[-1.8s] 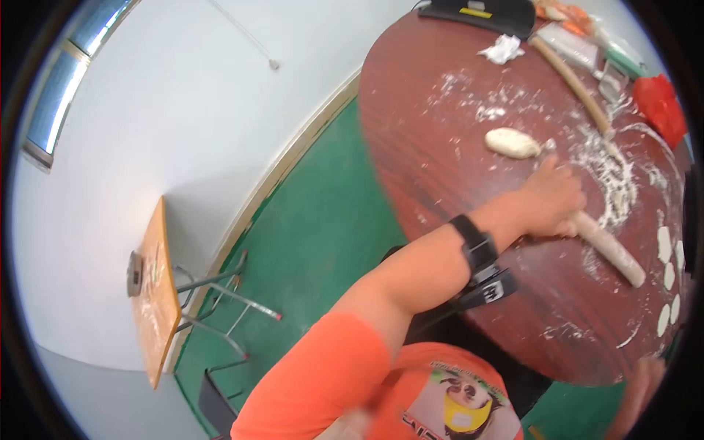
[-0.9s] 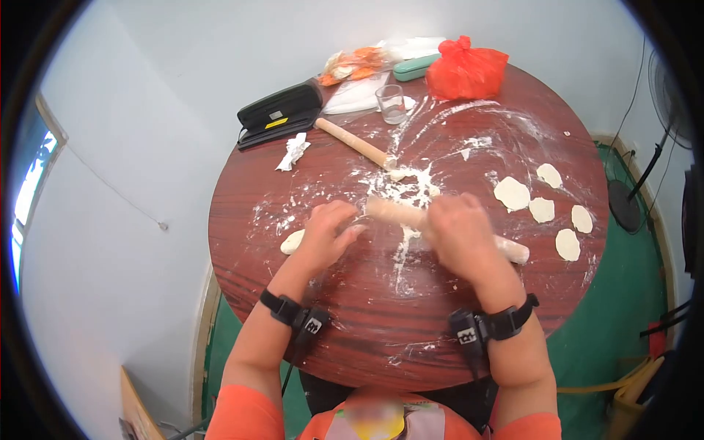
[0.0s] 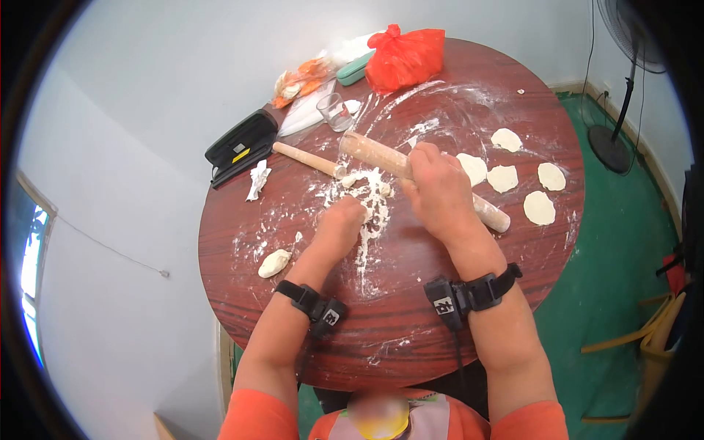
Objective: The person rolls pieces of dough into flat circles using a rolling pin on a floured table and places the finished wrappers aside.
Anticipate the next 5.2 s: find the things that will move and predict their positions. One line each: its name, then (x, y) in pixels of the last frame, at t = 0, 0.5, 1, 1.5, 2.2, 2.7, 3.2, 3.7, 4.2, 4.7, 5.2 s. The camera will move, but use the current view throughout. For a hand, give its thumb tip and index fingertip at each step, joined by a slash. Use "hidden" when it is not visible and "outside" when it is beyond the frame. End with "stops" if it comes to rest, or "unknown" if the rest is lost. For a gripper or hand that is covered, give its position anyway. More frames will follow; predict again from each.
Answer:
thick wooden rolling pin: (429, 179) (421, 189) (420, 197) (418, 201) (402, 227) (395, 255) (378, 267) (379, 269) (376, 266) stops
small dough piece: hidden hidden (365, 232) (368, 242) (349, 285) (334, 296) (312, 297) stops
left hand: (358, 218)/(360, 218) (359, 230)/(366, 223) (361, 246)/(366, 238) (359, 247)/(367, 237) (345, 294)/(348, 286) (336, 304)/(339, 294) (321, 302)/(316, 292) (290, 287)/(285, 278) (295, 286)/(285, 271) (295, 282)/(290, 270) (297, 280)/(294, 269)
right hand: (404, 182)/(412, 169) (394, 191)/(401, 182) (395, 196)/(398, 188) (395, 202)/(392, 191) (379, 228)/(376, 222) (360, 269)/(362, 257) (353, 281)/(355, 268) (327, 272)/(326, 238) (323, 263)/(323, 226) (320, 258)/(316, 221) (329, 272)/(319, 240)

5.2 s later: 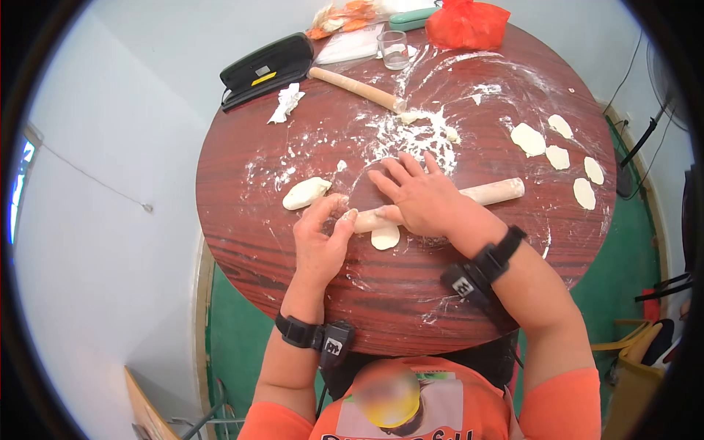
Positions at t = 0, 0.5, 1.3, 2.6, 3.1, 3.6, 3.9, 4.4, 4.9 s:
thick wooden rolling pin: (440, 206) (448, 193) (470, 181) (448, 211) (450, 213) (460, 212) (464, 222) (458, 224) (458, 223)
small dough piece: (385, 235) (385, 235) (378, 220) (393, 232) (393, 232) (397, 229) (389, 233) stops
left hand: (346, 214)/(345, 201) (347, 217)/(344, 204) (363, 220)/(365, 212) (332, 222)/(328, 206) (355, 232)/(358, 220) (384, 259)/(388, 242) (374, 251)/(378, 235) (350, 232)/(350, 214) (351, 230)/(349, 212)
right hand: (383, 211)/(376, 172) (409, 209)/(415, 190) (428, 182)/(438, 167) (391, 214)/(388, 168) (416, 226)/(415, 206) (418, 217)/(426, 202) (427, 234)/(429, 215) (403, 215)/(399, 166) (408, 229)/(410, 205)

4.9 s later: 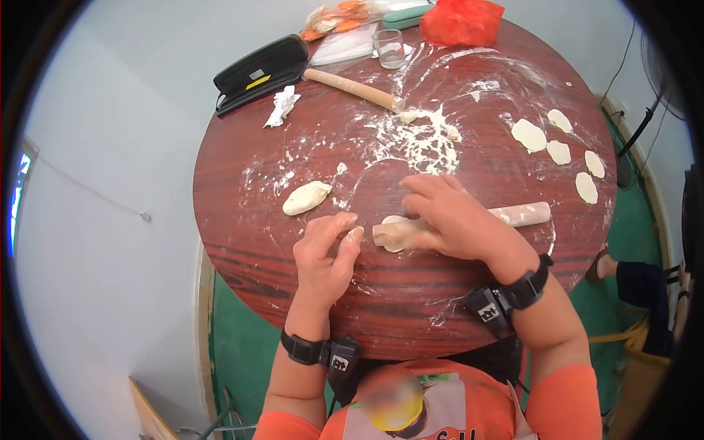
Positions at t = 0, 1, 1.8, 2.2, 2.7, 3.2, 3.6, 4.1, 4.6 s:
thick wooden rolling pin: (463, 223) (466, 218) (467, 202) (462, 219) (457, 213) (471, 201) (472, 200) (468, 207) (451, 221)
small dough piece: (396, 233) (396, 233) (394, 230) (395, 245) (392, 243) (403, 236) (392, 248) (384, 253) (383, 244)
left hand: (355, 234)/(352, 217) (356, 238)/(356, 223) (399, 275)/(402, 254) (383, 261)/(382, 252) (370, 251)/(370, 242) (390, 266)/(394, 248) (379, 266)/(383, 248) (369, 246)/(369, 232) (345, 234)/(338, 219)
right hand: (413, 231)/(414, 206) (398, 226)/(388, 182) (420, 212)/(423, 199) (415, 230)/(416, 218) (411, 231)/(410, 215) (424, 212)/(429, 193) (424, 207)/(429, 191) (419, 216)/(425, 203) (389, 223)/(389, 173)

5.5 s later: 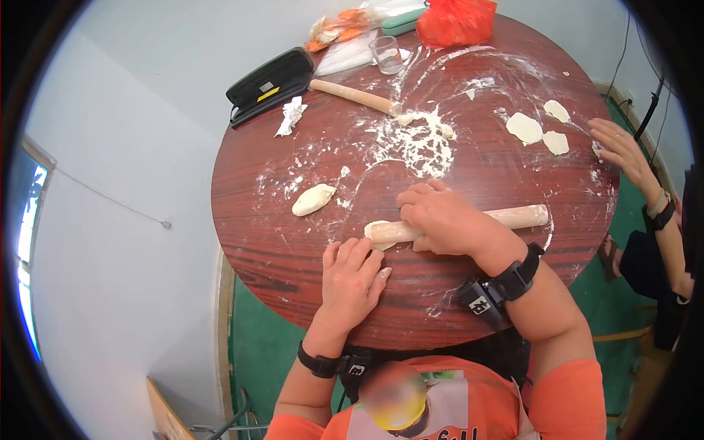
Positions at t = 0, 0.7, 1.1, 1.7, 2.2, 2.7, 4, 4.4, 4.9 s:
thick wooden rolling pin: (460, 223) (441, 213) (437, 203) (445, 204) (432, 215) (431, 209) (444, 221) (443, 207) (448, 214)
small dough piece: (381, 235) (381, 235) (381, 235) (383, 244) (378, 244) (381, 242) (381, 241) (381, 241) (398, 240)
left hand: (384, 272)/(381, 253) (364, 271)/(360, 256) (378, 276)/(374, 259) (389, 282)/(386, 266) (361, 272)/(358, 261) (378, 276)/(372, 258) (383, 279)/(376, 255) (381, 277)/(372, 250) (397, 288)/(392, 266)
right hand: (415, 237)/(414, 218) (381, 211)/(376, 170) (384, 211)/(383, 174) (409, 223)/(411, 209) (371, 228)/(362, 194) (394, 231)/(390, 216) (401, 235)/(394, 217) (407, 222)/(408, 205) (414, 227)/(414, 212)

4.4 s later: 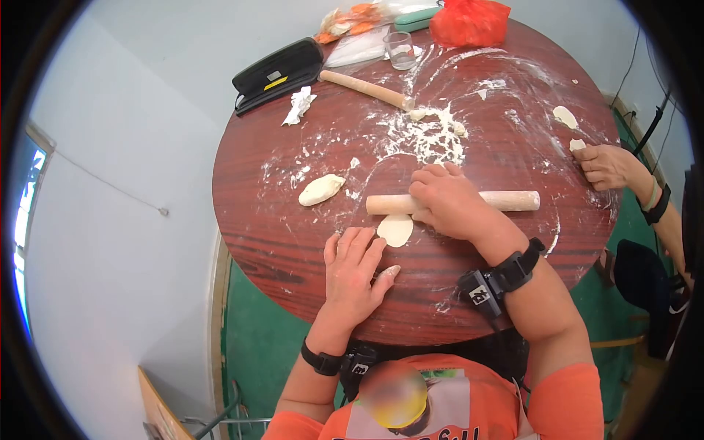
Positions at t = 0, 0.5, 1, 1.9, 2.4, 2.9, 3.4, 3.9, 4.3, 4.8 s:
thick wooden rolling pin: (454, 202) (459, 210) (455, 210) (472, 204) (487, 195) (505, 186) (531, 182) (529, 180) (529, 180) (480, 205)
small dough piece: (395, 230) (411, 233) (411, 231) (411, 231) (412, 229) (418, 228) (438, 193) (454, 129) (429, 174) (410, 231)
left hand: (390, 270)/(383, 243) (407, 282)/(403, 259) (398, 277)/(394, 251) (398, 269)/(392, 244) (398, 216)/(399, 201) (406, 218)/(407, 214) (422, 184)/(427, 179) (438, 138)/(443, 126) (412, 210)/(417, 184) (402, 278)/(403, 247)
right hand: (418, 216)/(420, 200) (425, 222)/(425, 207) (411, 217)/(407, 195) (424, 203)/(433, 191) (437, 186)/(447, 176) (458, 167)/(468, 160) (491, 150)/(500, 145) (495, 143)/(501, 140) (491, 145)/(499, 139) (432, 202)/(440, 190)

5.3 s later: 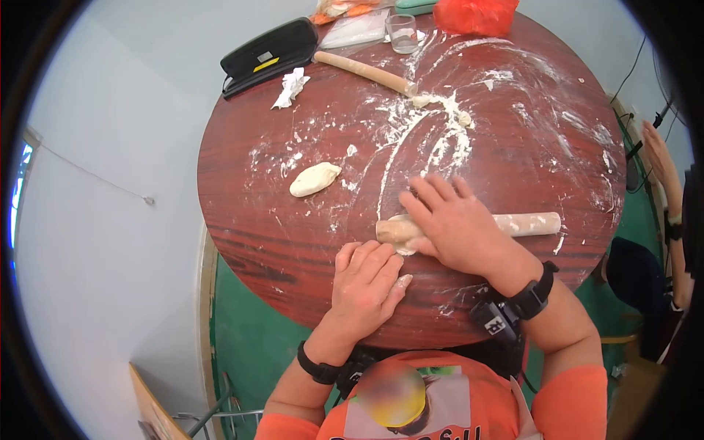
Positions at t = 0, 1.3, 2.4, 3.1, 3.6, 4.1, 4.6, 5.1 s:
thick wooden rolling pin: (470, 227) (457, 197) (476, 217) (479, 179) (486, 178) (474, 181) (481, 171) (480, 173)
small dough piece: (404, 238) (404, 238) (404, 238) (404, 238) (404, 238) (404, 238) (444, 208) (448, 227)
left hand: (402, 281)/(398, 258) (403, 279)/(398, 254) (419, 296)/(416, 258) (416, 290)/(408, 246) (426, 303)/(424, 254) (416, 289)/(406, 238) (413, 278)/(405, 227) (426, 287)/(415, 240)
right hand: (418, 239)/(410, 197) (386, 185)/(379, 143) (420, 226)/(415, 190) (435, 188)/(441, 172) (441, 182)/(448, 168) (417, 169)/(425, 139) (438, 177)/(442, 160) (436, 180)/(442, 163)

